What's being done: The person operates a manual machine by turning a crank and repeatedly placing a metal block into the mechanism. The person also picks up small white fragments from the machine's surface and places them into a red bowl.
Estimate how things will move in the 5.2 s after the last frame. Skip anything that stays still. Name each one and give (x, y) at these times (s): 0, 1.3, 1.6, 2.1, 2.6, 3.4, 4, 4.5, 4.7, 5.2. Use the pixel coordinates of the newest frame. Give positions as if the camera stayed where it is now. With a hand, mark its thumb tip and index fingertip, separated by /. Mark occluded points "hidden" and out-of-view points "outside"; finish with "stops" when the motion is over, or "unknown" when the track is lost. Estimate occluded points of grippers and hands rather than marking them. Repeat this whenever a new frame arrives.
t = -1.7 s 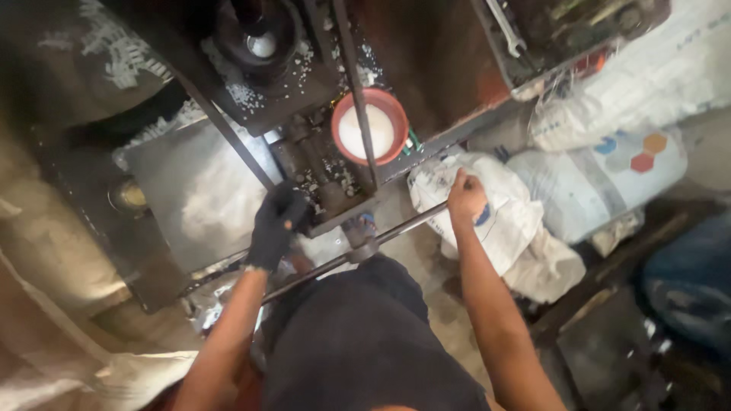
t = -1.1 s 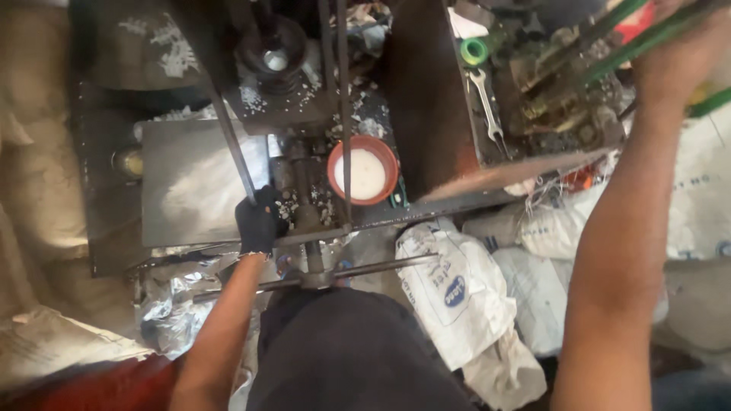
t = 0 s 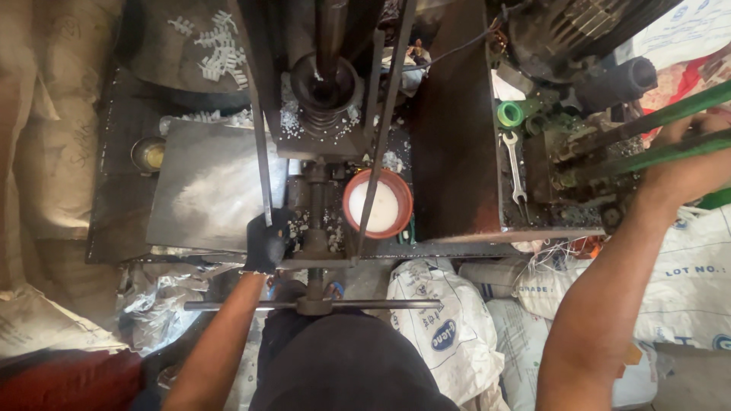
steel T-bar crank handle: (314, 305) (314, 305) (314, 305) (314, 305) (316, 308) (312, 304) (321, 322) (311, 309) stops
green-handled lever: (715, 199) (715, 199) outside outside hidden hidden hidden hidden hidden hidden
left hand: (286, 215)/(293, 217) (284, 215)/(292, 216) (284, 213)/(293, 219) (292, 217)/(292, 218) (247, 311)/(238, 307) (251, 296)/(248, 294) (211, 236)/(218, 234) (257, 212)/(257, 205) (284, 184)/(278, 172) (274, 175)/(269, 157)
right hand: (682, 124)/(682, 135) (679, 117)/(678, 131) (691, 198)/(688, 205) (712, 206)/(700, 209) (469, 280)/(453, 281) (445, 304)/(423, 314) (195, 302)/(209, 293) (327, 196)/(325, 205) (339, 177)/(336, 178) (325, 176)/(323, 182)

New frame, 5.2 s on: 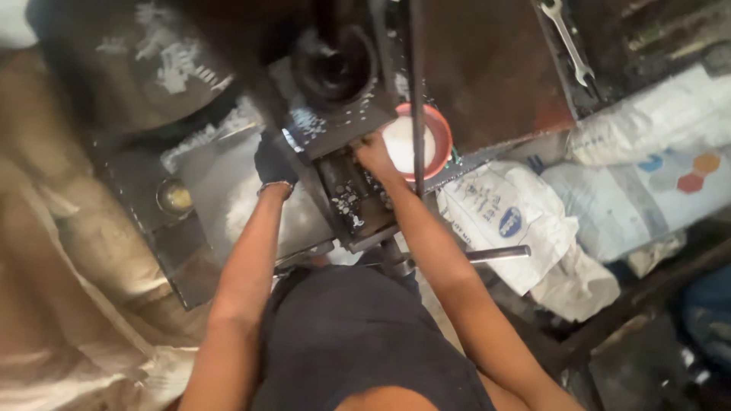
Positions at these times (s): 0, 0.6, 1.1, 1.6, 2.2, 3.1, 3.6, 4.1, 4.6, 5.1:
metal mold block with pins: hidden (262, 219) (267, 227) (262, 222) (266, 226) (273, 234) (288, 218) stops
flat metal mold half: hidden (250, 211) (249, 210) (293, 195) hidden hidden hidden hidden hidden hidden
left hand: (303, 159)/(289, 142) (242, 233)/(227, 224) (252, 269)/(248, 253) (300, 202)/(286, 185) (303, 159)/(298, 149) (278, 231)/(269, 203) (297, 227)/(291, 196) stops
right hand: (354, 137)/(353, 144) (275, 253)/(280, 221) (261, 246)/(280, 198) (346, 227)/(346, 220) (365, 204)/(366, 198) (371, 201)/(377, 204) stops

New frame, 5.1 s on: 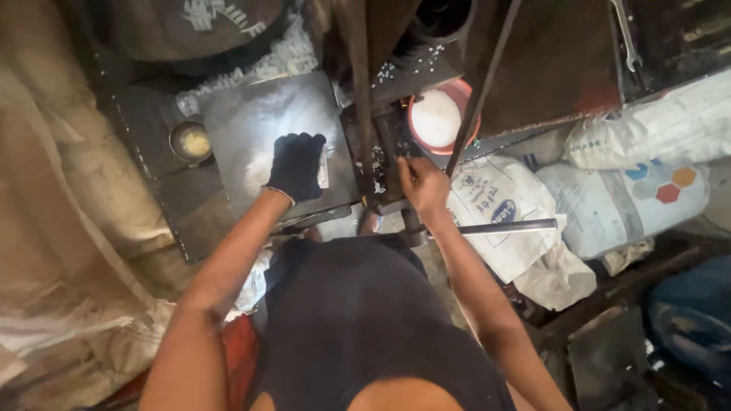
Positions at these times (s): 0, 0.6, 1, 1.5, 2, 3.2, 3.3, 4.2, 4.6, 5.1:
metal mold block with pins: (316, 167) (280, 163) (275, 168) (271, 162) (271, 173) (288, 170) (288, 170) (296, 168) (301, 144) (341, 97)
flat metal mold half: hidden hidden hidden hidden hidden hidden (343, 126) (282, 155) (294, 136) (337, 91)
white molded plastic piece: hidden hidden (295, 174) (310, 172) hidden hidden hidden hidden hidden hidden
left hand: (320, 175)/(321, 138) (267, 143)/(261, 133) (258, 146)/(260, 143) (242, 169)/(240, 156) (295, 187)/(247, 166) (354, 115)/(347, 102) (348, 130)/(341, 123) (284, 183)/(267, 147) (301, 165)/(280, 130) (342, 110)/(320, 87)
right hand: (400, 155)/(407, 159) (305, 181)/(305, 178) (301, 177)/(299, 181) (322, 183)/(320, 190) (295, 155)/(258, 136) (406, 163)/(410, 161) (403, 165)/(406, 163) (296, 165)/(311, 145) (389, 179)/(388, 173) (409, 158)/(412, 155)

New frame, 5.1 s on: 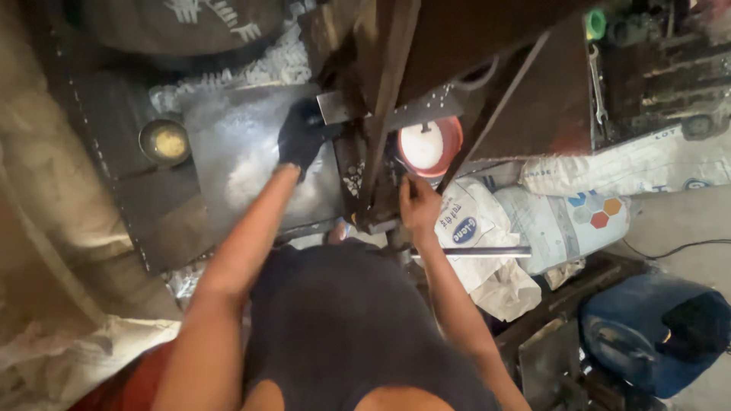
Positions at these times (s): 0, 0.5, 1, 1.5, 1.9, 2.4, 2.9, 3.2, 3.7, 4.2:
steel T-bar crank handle: (405, 252) (405, 252) (398, 249) (378, 244) (387, 250) (391, 249) (409, 248) stops
left hand: (340, 126)/(316, 99) (350, 118)/(340, 98) (280, 184)/(278, 175) (310, 262)/(313, 247) (293, 273)/(278, 267) (332, 284)/(316, 280) (372, 176)/(377, 171) (369, 176)/(371, 164) (367, 170)/(372, 171) (370, 172)/(374, 171)
right hand: (406, 178)/(408, 174) (400, 178)/(402, 175) (436, 239)/(444, 238) (418, 215)/(404, 216) (524, 200)/(512, 198) (499, 197)/(497, 201) (669, 139)/(681, 136) outside outside outside

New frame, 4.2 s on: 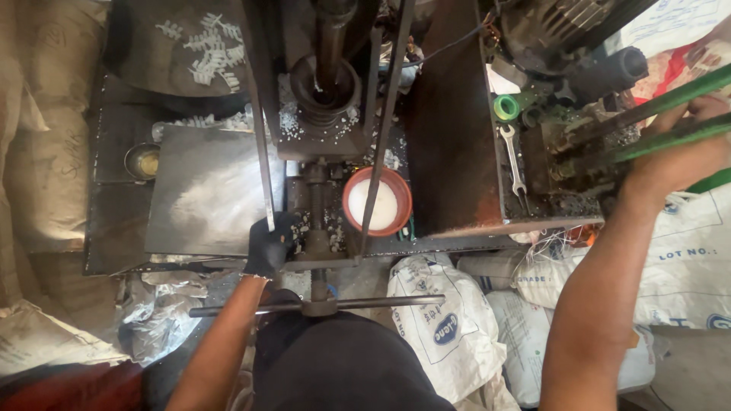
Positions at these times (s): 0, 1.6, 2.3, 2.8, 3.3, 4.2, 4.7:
steel T-bar crank handle: (319, 306) (318, 305) (325, 320) (320, 316) stops
left hand: (289, 219)/(296, 220) (237, 315)/(225, 313) (245, 308)/(239, 308) (255, 269)/(262, 272) (237, 258)/(237, 246) (266, 187)/(254, 165) (218, 209)/(192, 188)
right hand: (679, 111)/(684, 110) (678, 228)/(686, 228) (458, 308)/(437, 318) (178, 318)/(181, 314) (249, 252)/(249, 256) (331, 181)/(329, 178) (323, 173)/(326, 167)

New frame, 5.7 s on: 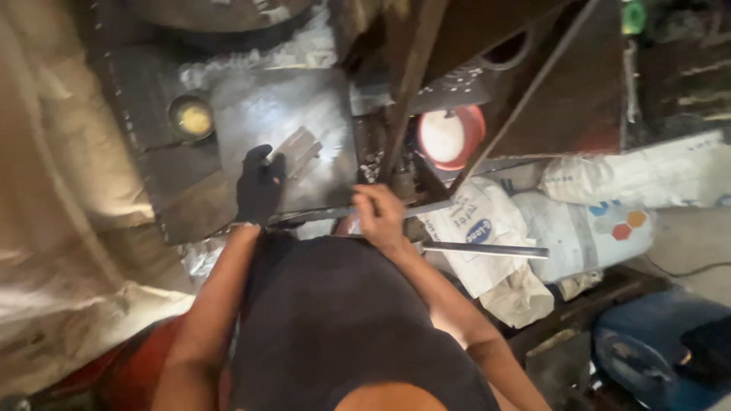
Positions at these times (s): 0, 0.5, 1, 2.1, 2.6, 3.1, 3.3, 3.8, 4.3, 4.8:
metal mold block with pins: (303, 159) (295, 164) (296, 155) (284, 169) (299, 175) (335, 162) (334, 167) (294, 162) (281, 162) (273, 162)
flat metal mold half: (294, 147) (277, 146) (329, 143) hidden hidden hidden hidden hidden hidden hidden
left hand: (281, 161)/(265, 151) (262, 210)/(260, 192) (337, 159)/(322, 141) (301, 198)/(275, 143) (301, 161)/(298, 147) (346, 192)/(334, 129) (340, 176)/(337, 143) (300, 190)/(279, 124) (261, 135)/(266, 135) (248, 150)/(251, 138)
right hand: (357, 195)/(358, 186) (282, 186)/(314, 140) (376, 190)/(376, 181) (430, 98)/(441, 95) (417, 176)/(420, 173) (416, 169)/(419, 169) (419, 170)/(421, 170) (399, 187)/(399, 178) (289, 167)/(289, 171) (313, 183)/(309, 183)

